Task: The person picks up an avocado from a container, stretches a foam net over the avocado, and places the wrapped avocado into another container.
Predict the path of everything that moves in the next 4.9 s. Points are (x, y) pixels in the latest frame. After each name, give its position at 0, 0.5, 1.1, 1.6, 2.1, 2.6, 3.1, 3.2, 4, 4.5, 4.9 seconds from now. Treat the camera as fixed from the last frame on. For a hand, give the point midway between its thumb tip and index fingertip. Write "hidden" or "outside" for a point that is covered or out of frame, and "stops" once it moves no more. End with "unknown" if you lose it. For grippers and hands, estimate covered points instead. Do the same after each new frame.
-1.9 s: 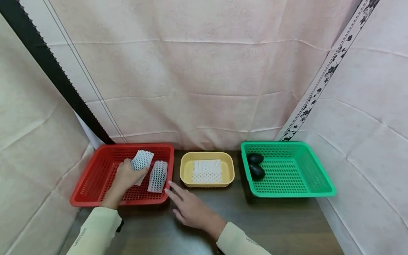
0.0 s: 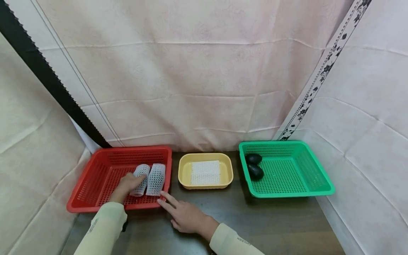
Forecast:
left hand: (136, 176) (131, 166) (142, 163) (166, 169) (186, 179) (193, 184) stops
right hand: (163, 211) (164, 212) (167, 211) (190, 203) (216, 189) (236, 174) (248, 165) (249, 164) (252, 161) (251, 167) (249, 169)

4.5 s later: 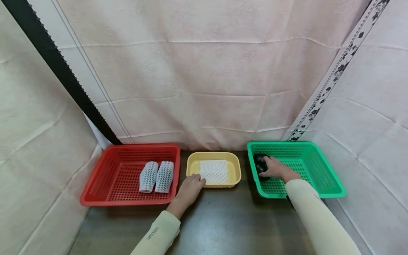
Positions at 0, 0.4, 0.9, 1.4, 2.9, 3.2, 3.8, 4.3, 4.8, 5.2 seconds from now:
dark avocado: (262, 170) (261, 169) (261, 170) (262, 168) (263, 171) (255, 177) (241, 196) (234, 205) (230, 208) (229, 208)
right hand: (259, 168) (257, 169) (258, 172) (259, 170) (258, 171) (251, 176) (235, 194) (230, 204) (227, 207) (227, 206)

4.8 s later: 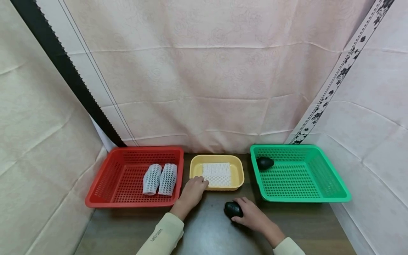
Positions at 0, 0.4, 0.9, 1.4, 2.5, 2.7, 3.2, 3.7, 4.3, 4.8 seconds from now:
left hand: (205, 186) (204, 186) (204, 185) (205, 186) (205, 186) (205, 186) (205, 186) (209, 176) stops
right hand: (230, 209) (230, 209) (231, 206) (231, 205) (231, 207) (231, 207) (233, 203) (229, 187) (227, 176) (231, 172)

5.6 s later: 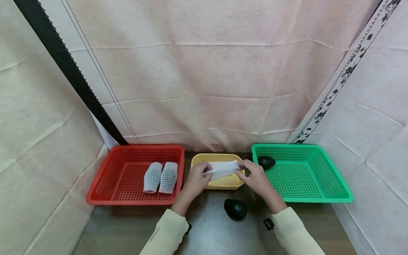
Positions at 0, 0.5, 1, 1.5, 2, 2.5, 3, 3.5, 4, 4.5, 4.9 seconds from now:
white foam net sleeve: (222, 169) (225, 175) (229, 175) (227, 180) (223, 185) (227, 187) (225, 185) (221, 187) (224, 189) (224, 190) (218, 184)
left hand: (211, 172) (215, 174) (223, 172) (223, 173) (216, 169) (223, 180) (219, 175) (213, 172) (219, 178) (227, 189) (220, 185)
right hand: (234, 169) (235, 172) (232, 173) (231, 180) (230, 191) (227, 186) (228, 189) (230, 193) (232, 186) (230, 187) (238, 186)

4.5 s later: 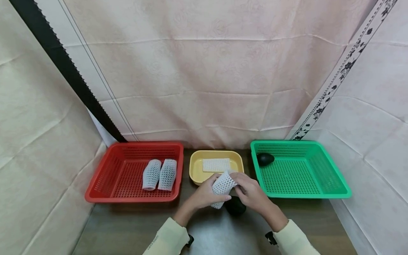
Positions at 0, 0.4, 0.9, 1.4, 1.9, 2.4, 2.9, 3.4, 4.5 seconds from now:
dark avocado: (235, 205) (235, 205) (235, 205) (233, 205) (234, 204) (236, 193) (241, 175) (235, 173) (223, 180)
white foam net sleeve: (222, 187) (217, 181) (212, 177) (211, 176) (211, 176) (210, 175) (210, 175) (214, 178) (218, 182)
left hand: (226, 186) (219, 182) (213, 178) (211, 177) (210, 177) (208, 176) (209, 177) (212, 179) (219, 182)
right hand: (229, 184) (237, 183) (232, 203) (231, 203) (233, 202) (234, 193) (242, 176) (236, 174) (227, 180)

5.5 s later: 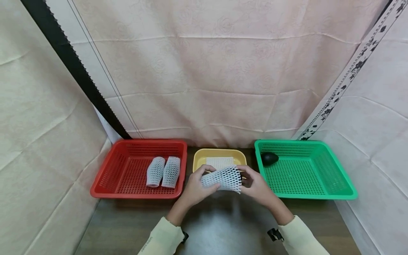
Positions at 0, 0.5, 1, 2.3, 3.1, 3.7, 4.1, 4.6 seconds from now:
dark avocado: (224, 178) (224, 178) (222, 180) (194, 168) (155, 154) (142, 158) (140, 163) (139, 168)
white foam net sleeve: (222, 179) (223, 179) (224, 180) (196, 168) (156, 152) (142, 159) (140, 163) (139, 168)
left hand: (217, 178) (220, 179) (221, 180) (193, 168) (155, 154) (141, 156) (137, 161) (136, 164)
right hand: (231, 177) (229, 177) (226, 180) (220, 178) (190, 191) (178, 200) (178, 201) (176, 204)

